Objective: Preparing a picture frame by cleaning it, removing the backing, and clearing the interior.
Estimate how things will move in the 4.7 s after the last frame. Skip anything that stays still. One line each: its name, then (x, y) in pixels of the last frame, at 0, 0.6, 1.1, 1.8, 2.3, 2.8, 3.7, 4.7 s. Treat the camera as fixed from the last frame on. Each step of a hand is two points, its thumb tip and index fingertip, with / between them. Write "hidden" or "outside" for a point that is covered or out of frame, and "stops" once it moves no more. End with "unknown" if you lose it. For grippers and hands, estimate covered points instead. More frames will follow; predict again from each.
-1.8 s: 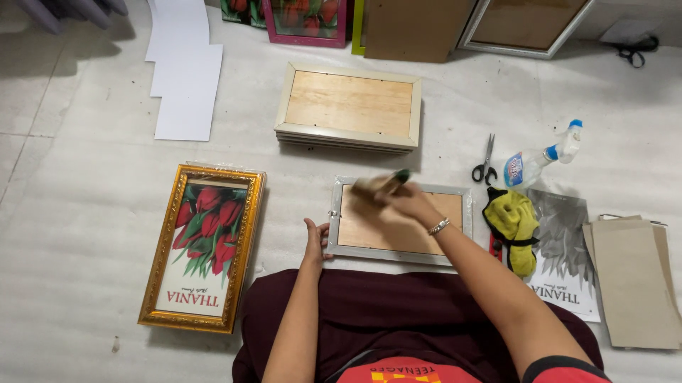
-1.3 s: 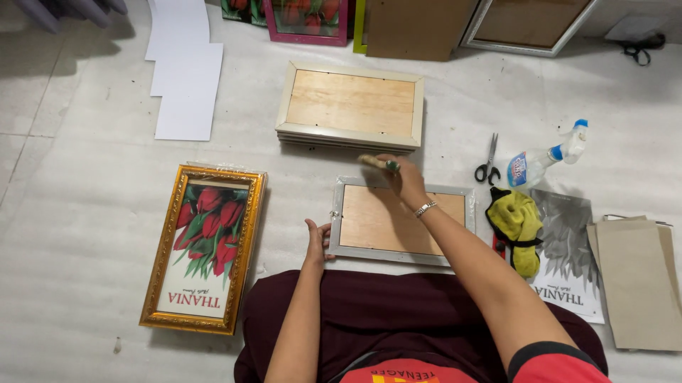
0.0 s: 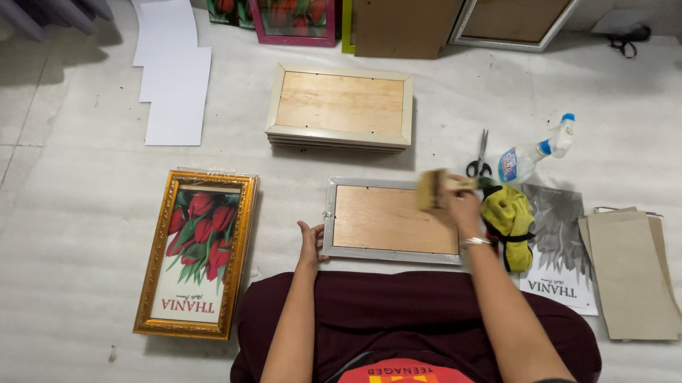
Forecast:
wide paintbrush with wooden handle: (445, 188) (347, 204) (475, 212) (378, 224) (463, 227) (377, 236) (469, 138) (444, 146)
right hand: (440, 190)/(445, 191) (337, 209)/(347, 206) (464, 214)/(476, 212) (377, 230)/(382, 228) (454, 234)/(463, 227) (374, 241)/(380, 237) (463, 148)/(468, 137) (500, 208)/(513, 200)

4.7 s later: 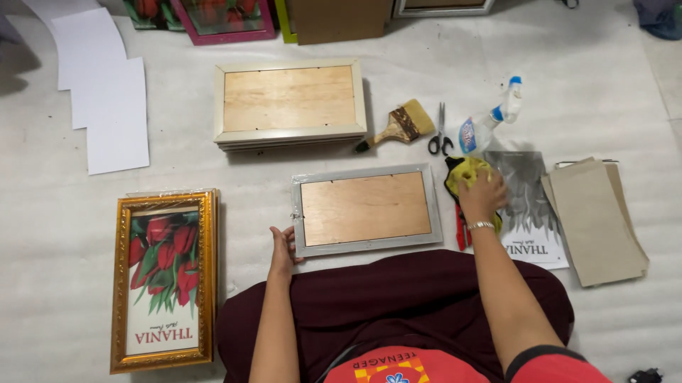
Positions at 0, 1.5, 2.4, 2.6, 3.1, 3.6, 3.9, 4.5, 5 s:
red utility knife: (461, 229) (439, 231) (420, 238) (419, 236) (430, 231) (435, 233) (421, 225) (431, 222) (431, 241)
left hand: (269, 225)/(295, 226) (279, 227)/(297, 230) (283, 226)/(295, 230) stops
right hand: (462, 183)/(473, 173) (440, 223)/(438, 221) (418, 229)/(423, 222) (418, 223)/(423, 218) (430, 215)/(429, 217) (432, 215)/(428, 218) (421, 225)/(420, 221) (424, 227)/(422, 219) (420, 237)/(417, 235)

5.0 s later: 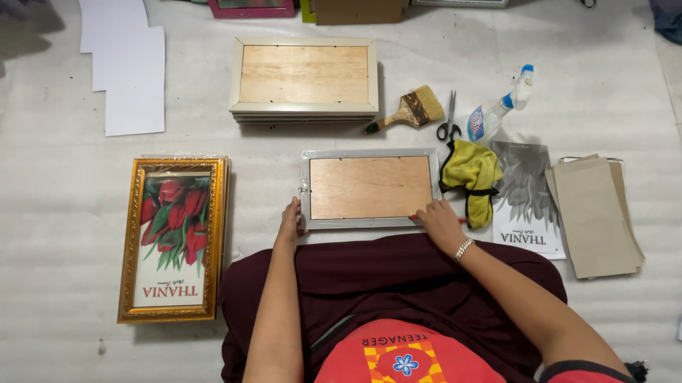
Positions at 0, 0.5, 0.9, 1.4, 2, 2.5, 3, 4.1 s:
red utility knife: (435, 218) (412, 207) (400, 209) (397, 195) (364, 205) (352, 214) (326, 213) (333, 197)
left hand: (295, 194)/(300, 200) (296, 193)/(301, 200) (296, 194)/(301, 201) (295, 195)/(301, 202) (295, 195)/(300, 202) (296, 195)/(296, 199) (312, 204)/(307, 195) (287, 192)/(298, 192)
right hand: (423, 216)/(420, 215) (399, 213)/(397, 202) (389, 217)/(386, 210) (393, 200)/(390, 193) (350, 211)/(349, 212) (348, 214)/(347, 211) (320, 206)/(319, 198) (318, 196)/(323, 189)

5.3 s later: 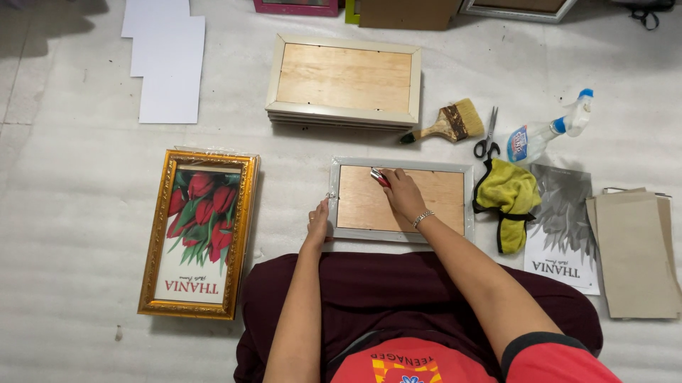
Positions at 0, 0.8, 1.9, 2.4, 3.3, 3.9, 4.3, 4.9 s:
red utility knife: (384, 182) (384, 181) (396, 168) (452, 188) (461, 171) (484, 204) (475, 233) (471, 230)
left hand: (323, 200)/(328, 200) (323, 200)/(328, 199) (338, 224)/(326, 202) stops
right hand: (385, 189)/(383, 171) (385, 186)/(381, 171) (385, 172)/(382, 166) (449, 191)/(445, 176) (444, 175)/(441, 168) (478, 189)/(475, 189) (484, 223)/(474, 226) (467, 236)/(475, 229)

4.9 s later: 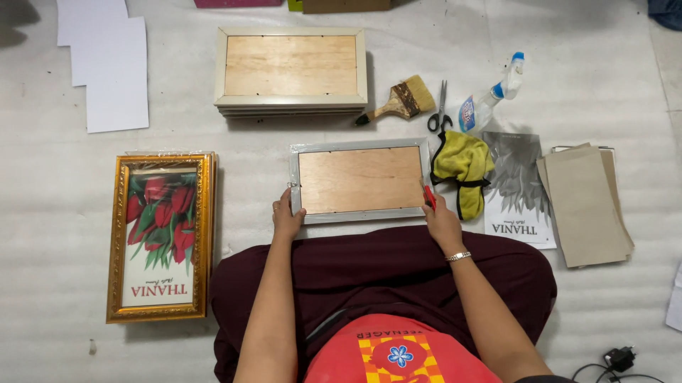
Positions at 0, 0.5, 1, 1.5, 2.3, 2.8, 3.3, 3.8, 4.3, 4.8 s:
red utility knife: (429, 198) (432, 199) (438, 199) (436, 195) (433, 214) (442, 217) (432, 202) (434, 195) (430, 206) (425, 205)
plywood backing board: (361, 181) (361, 181) (361, 181) (361, 180) (363, 178) (375, 173) (363, 189) (366, 197) (301, 161) (263, 182)
left hand: (305, 210)/(290, 189) (305, 211)/(290, 190) (305, 212)/(290, 190) (313, 215)/(290, 189) (317, 218)/(285, 186) (321, 205)/(302, 190) (314, 204)/(295, 188) (309, 199)/(307, 196) (260, 209)/(257, 205) (290, 235)/(290, 235)
right hand: (426, 203)/(434, 196) (428, 206)/(436, 198) (434, 205)/(436, 201) (428, 186)/(437, 197) (427, 174)/(423, 183) (439, 172)/(428, 185) (423, 171)/(422, 180) (426, 203)/(430, 203) (418, 195)/(419, 194) (412, 199)/(414, 197)

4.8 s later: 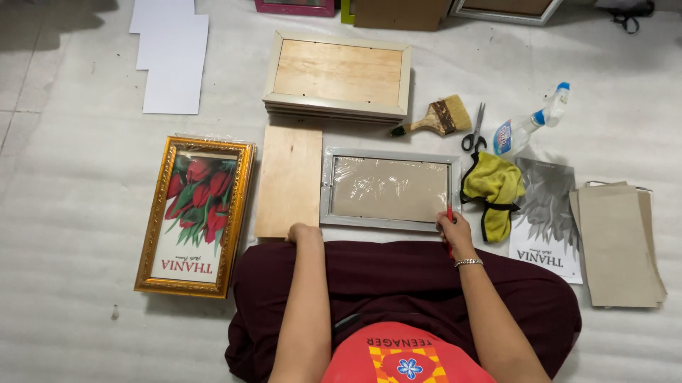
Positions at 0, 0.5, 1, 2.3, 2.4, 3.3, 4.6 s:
red utility knife: (450, 224) (467, 215) (441, 219) (464, 214) (457, 216) (446, 210) (484, 218)
clear plastic sheet: (389, 189) (389, 189) (387, 190) (286, 191) (286, 188) stops
grey-beige cardboard sheet: (390, 190) (390, 190) (390, 190) (390, 190) (390, 190) (384, 195) (418, 186)
left hand: (309, 236)/(308, 236) (296, 225)/(281, 232) (343, 220)/(336, 199) (271, 223)/(264, 232) (283, 214)/(264, 224) (339, 211)/(331, 190) (340, 219)/(335, 199)
right hand: (437, 217)/(438, 215) (454, 217)/(456, 216) (430, 216)/(448, 207) (454, 216)/(462, 215) (447, 219)/(458, 216) (435, 215)/(442, 216) (474, 204)/(479, 199)

